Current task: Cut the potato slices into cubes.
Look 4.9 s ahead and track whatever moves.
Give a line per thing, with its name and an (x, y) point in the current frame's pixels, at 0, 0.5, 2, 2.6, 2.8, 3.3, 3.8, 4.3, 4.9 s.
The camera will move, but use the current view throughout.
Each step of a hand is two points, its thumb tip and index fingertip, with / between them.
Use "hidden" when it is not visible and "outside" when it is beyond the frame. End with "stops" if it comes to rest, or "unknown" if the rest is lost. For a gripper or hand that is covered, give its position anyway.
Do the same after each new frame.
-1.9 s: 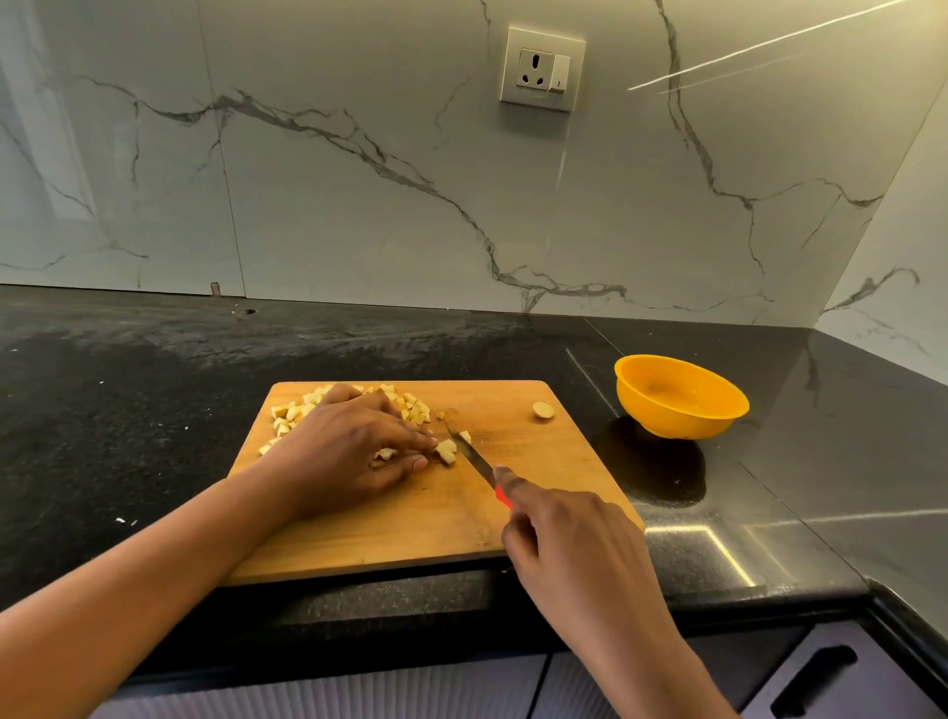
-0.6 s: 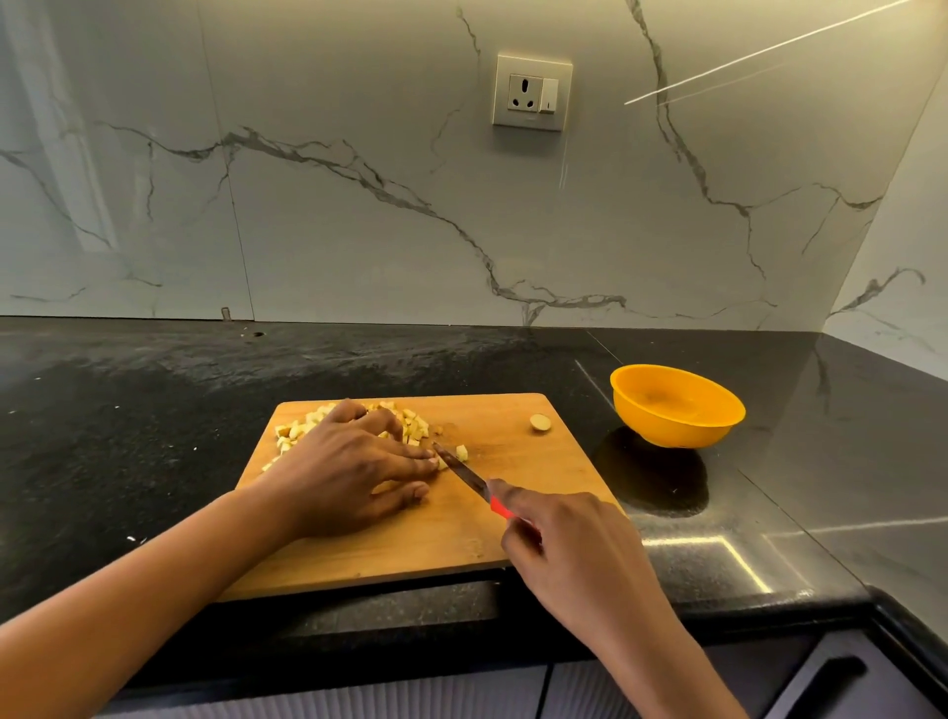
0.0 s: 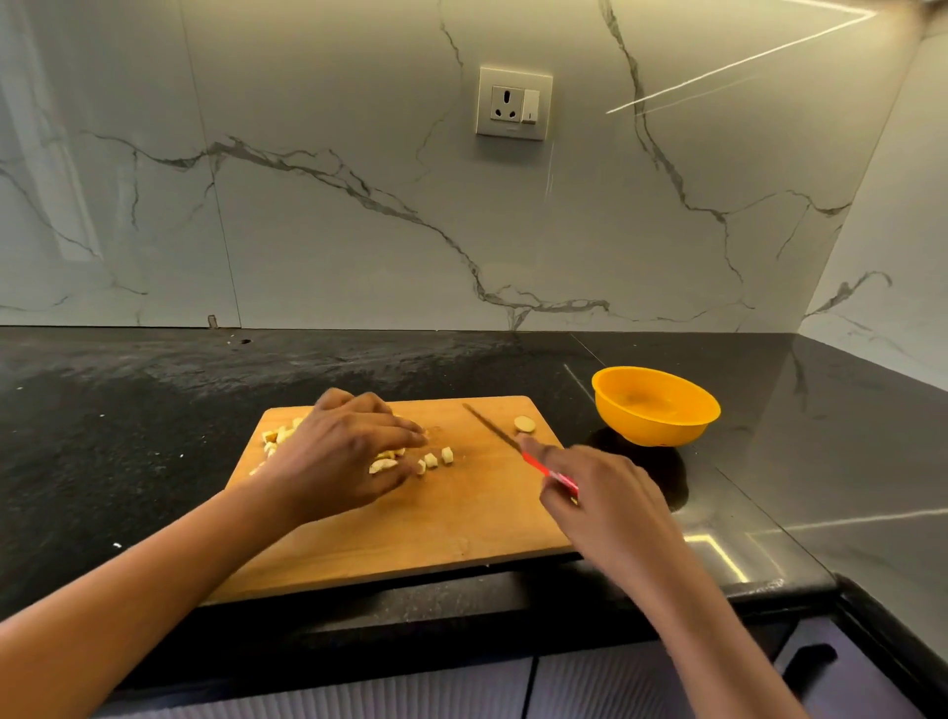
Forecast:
red-handled knife: (527, 457) (530, 417) (566, 411) (550, 420) (553, 423) (529, 435) (480, 502) (477, 503) (469, 513)
round potato slice: (524, 424) (524, 424) (460, 471) (451, 467) (450, 465) (442, 471) stops
left hand: (425, 455)/(424, 446) (398, 411)/(402, 400) (453, 475)/(477, 451) (453, 479)/(467, 444) (459, 469)/(472, 450) (445, 472)/(448, 477) (423, 503)/(447, 474) (422, 508)/(452, 468) (421, 504)/(455, 468)
right hand: (533, 465)/(514, 409) (533, 430)/(532, 390) (569, 423)/(576, 382) (555, 431)/(558, 390) (555, 432)/(558, 391) (532, 447)/(532, 398) (473, 507)/(467, 436) (476, 506)/(469, 434) (467, 531)/(457, 454)

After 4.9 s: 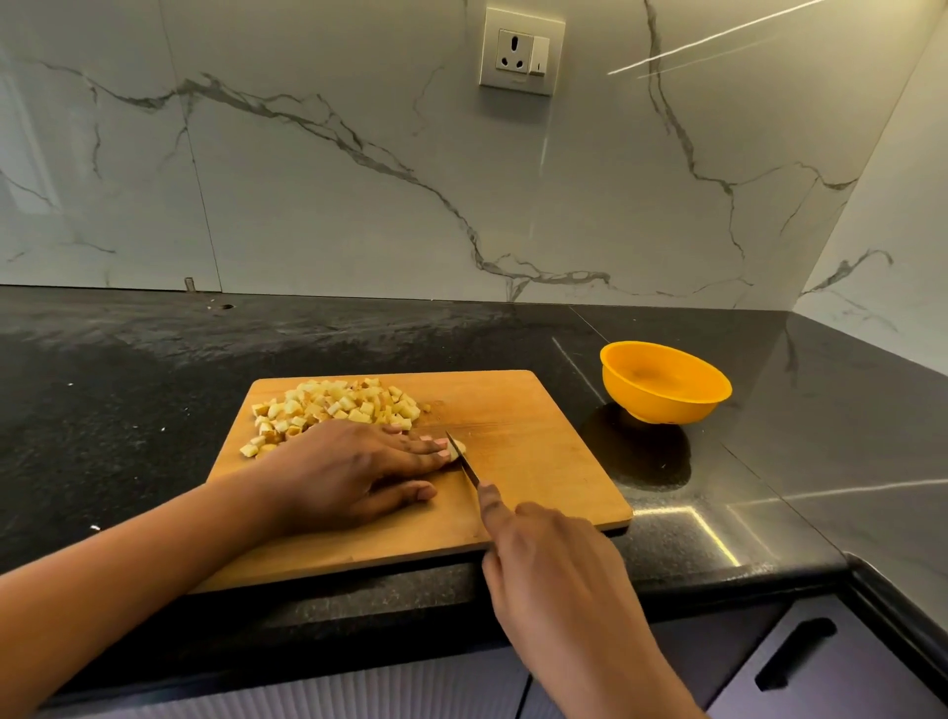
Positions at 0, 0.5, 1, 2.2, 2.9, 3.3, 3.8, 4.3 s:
red-handled knife: (483, 494) (510, 485) (513, 474) (473, 474) (525, 492) (521, 487) (496, 510) (494, 514)
round potato slice: (452, 449) (448, 449) (446, 452) (439, 456) (440, 450) (421, 451) (432, 453) (435, 454)
left hand: (433, 485)/(463, 445) (431, 479)/(457, 450) (429, 480)/(455, 452) (420, 486)/(455, 457) (466, 470)/(458, 430) (435, 460)/(430, 439) (428, 460)/(439, 445) (422, 458)/(434, 443)
right hand: (481, 512)/(470, 432) (510, 481)/(500, 412) (510, 472)/(501, 404) (471, 480)/(454, 410) (523, 485)/(508, 420) (523, 486)/(508, 419) (494, 509)/(483, 431) (499, 508)/(469, 440)

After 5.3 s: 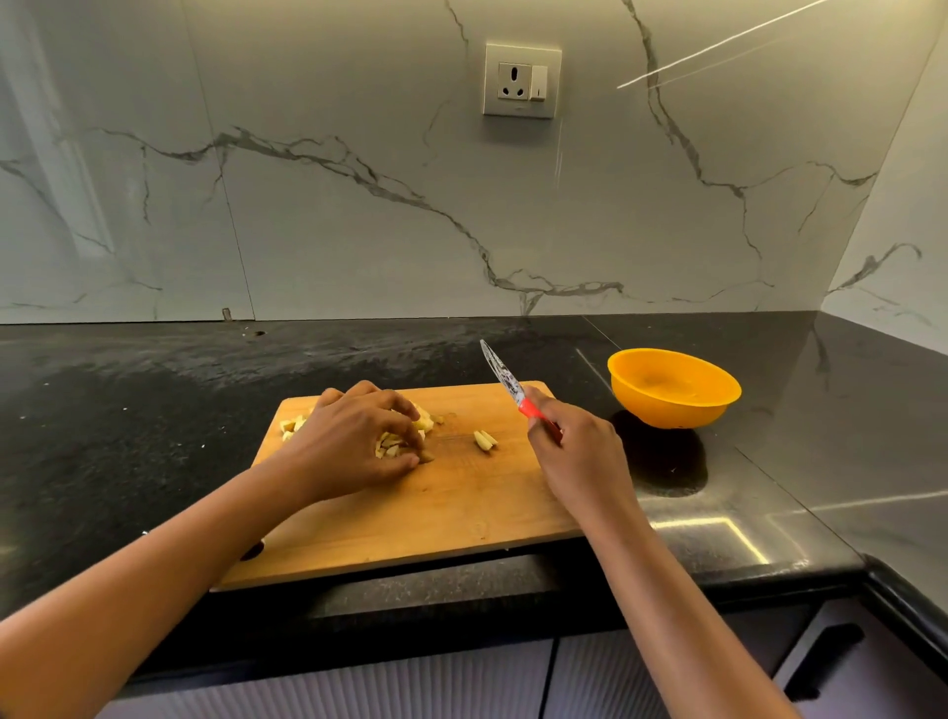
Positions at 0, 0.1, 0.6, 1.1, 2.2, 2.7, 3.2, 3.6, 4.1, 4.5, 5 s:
red-handled knife: (526, 405) (528, 406) (528, 408) (536, 406) (561, 441) (516, 496) (495, 490) (530, 462) (551, 404) (547, 412) (554, 453)
left hand: (430, 458)/(428, 442) (426, 449)/(427, 434) (391, 405)/(399, 401) (469, 433)/(490, 406) (484, 450)/(488, 432) (456, 455)/(457, 443) (458, 456)/(459, 443) (396, 413)/(398, 397) (478, 452)/(470, 440) (402, 409)/(413, 370) (490, 429)/(492, 423)
right hand: (532, 412)/(527, 374) (533, 412)/(528, 374) (533, 414)/(531, 376) (540, 411)/(541, 374) (559, 447)/(556, 394) (515, 488)/(498, 428) (499, 490)/(479, 433) (530, 460)/(508, 397) (552, 406)/(552, 364) (550, 414)/(548, 374) (551, 449)/(544, 398)

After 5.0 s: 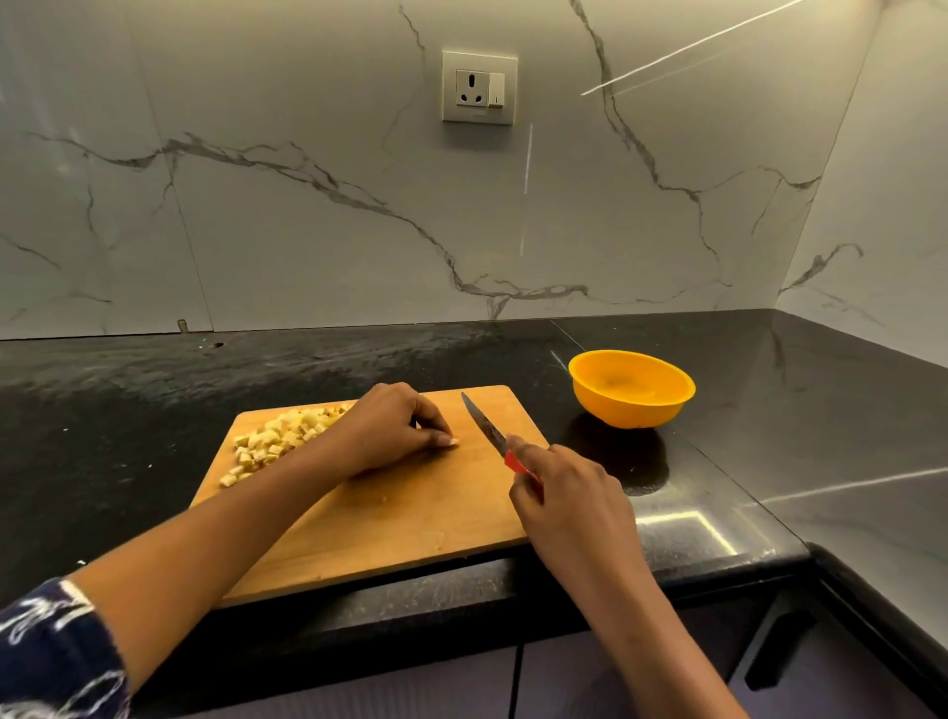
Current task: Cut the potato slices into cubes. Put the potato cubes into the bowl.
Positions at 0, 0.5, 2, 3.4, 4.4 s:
red-handled knife: (511, 458) (504, 466) (438, 470) (561, 439) (561, 450)
left hand: (451, 436)/(454, 430) (448, 434)/(451, 427) (376, 453)/(412, 409) (307, 413)/(307, 400) (269, 362)/(319, 390)
right hand: (508, 455)/(501, 404) (500, 457)/(483, 413) (471, 556)/(423, 490) (564, 441)/(566, 419) (357, 401)/(347, 406)

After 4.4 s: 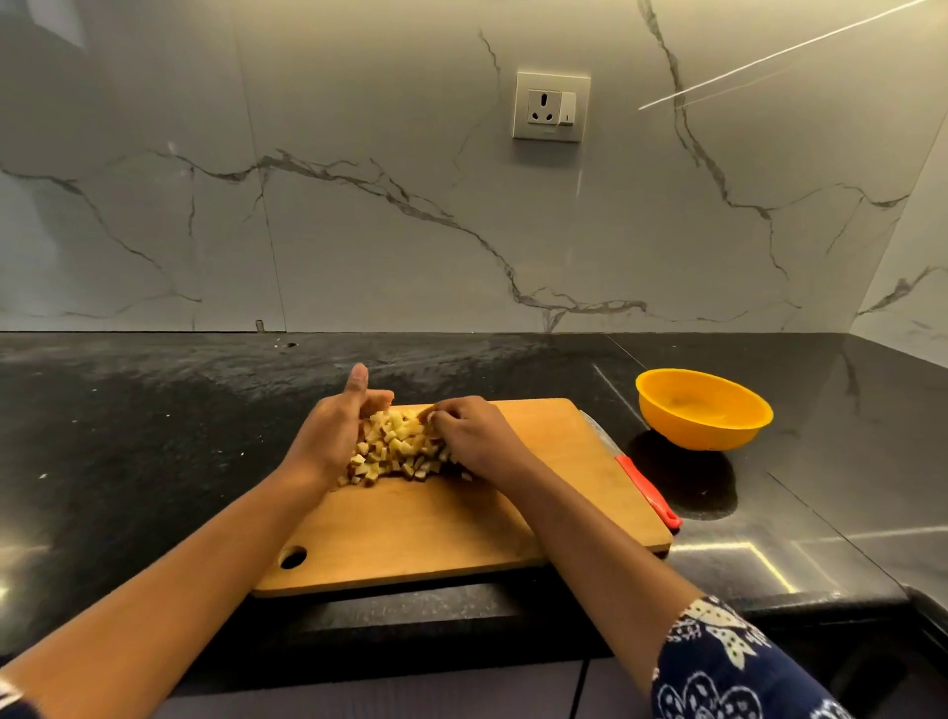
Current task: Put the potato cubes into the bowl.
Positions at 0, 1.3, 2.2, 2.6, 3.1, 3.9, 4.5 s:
handful of potato cubes: (394, 445) (399, 429) (410, 404) (451, 351) (693, 348) (690, 407) (690, 407)
left hand: (357, 365)/(395, 393) (329, 396)/(400, 383) (349, 391)/(397, 365) (384, 337)/(434, 310) (614, 313)/(687, 313) (599, 304)/(648, 326) (372, 359)/(382, 392)
right hand: (432, 406)/(420, 410) (465, 389)/(403, 405) (476, 371)/(409, 374) (514, 327)/(453, 321) (764, 322)/(694, 320) (831, 318)/(724, 323) (461, 388)/(445, 389)

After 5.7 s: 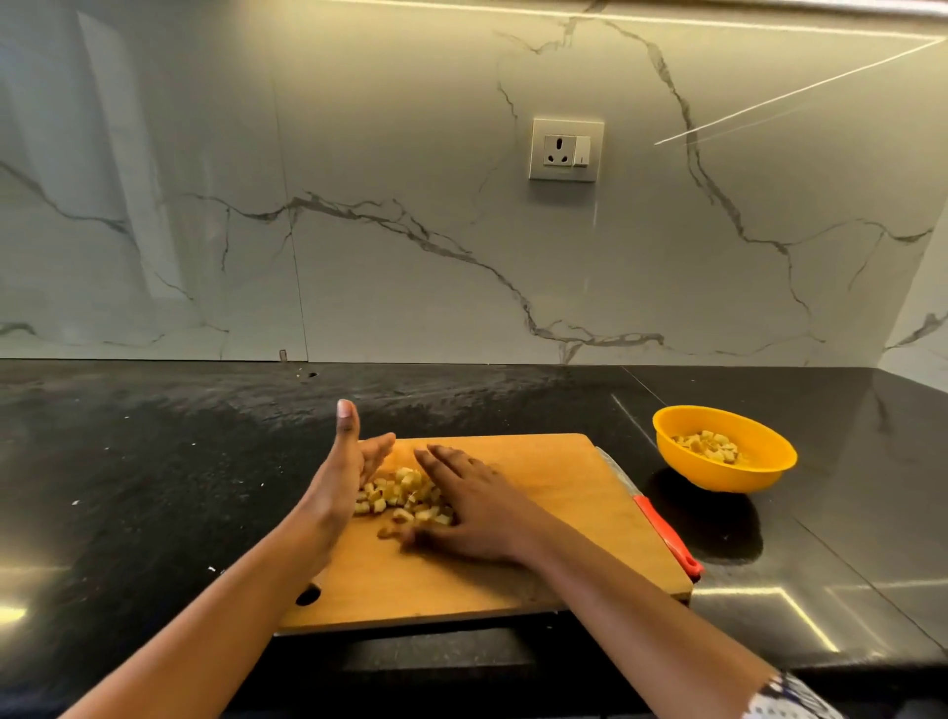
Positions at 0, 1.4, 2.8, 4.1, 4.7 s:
handful of potato cubes: (403, 498) (449, 426) (734, 445) (718, 444) (718, 444)
left hand: (353, 404)/(399, 434) (361, 415)/(442, 377) (674, 331)/(708, 356) (532, 360)/(614, 353) (624, 331)/(703, 345)
right hand: (404, 530)/(414, 442) (522, 392)/(453, 388) (860, 357)/(745, 352) (835, 369)/(755, 372) (872, 341)/(772, 333)

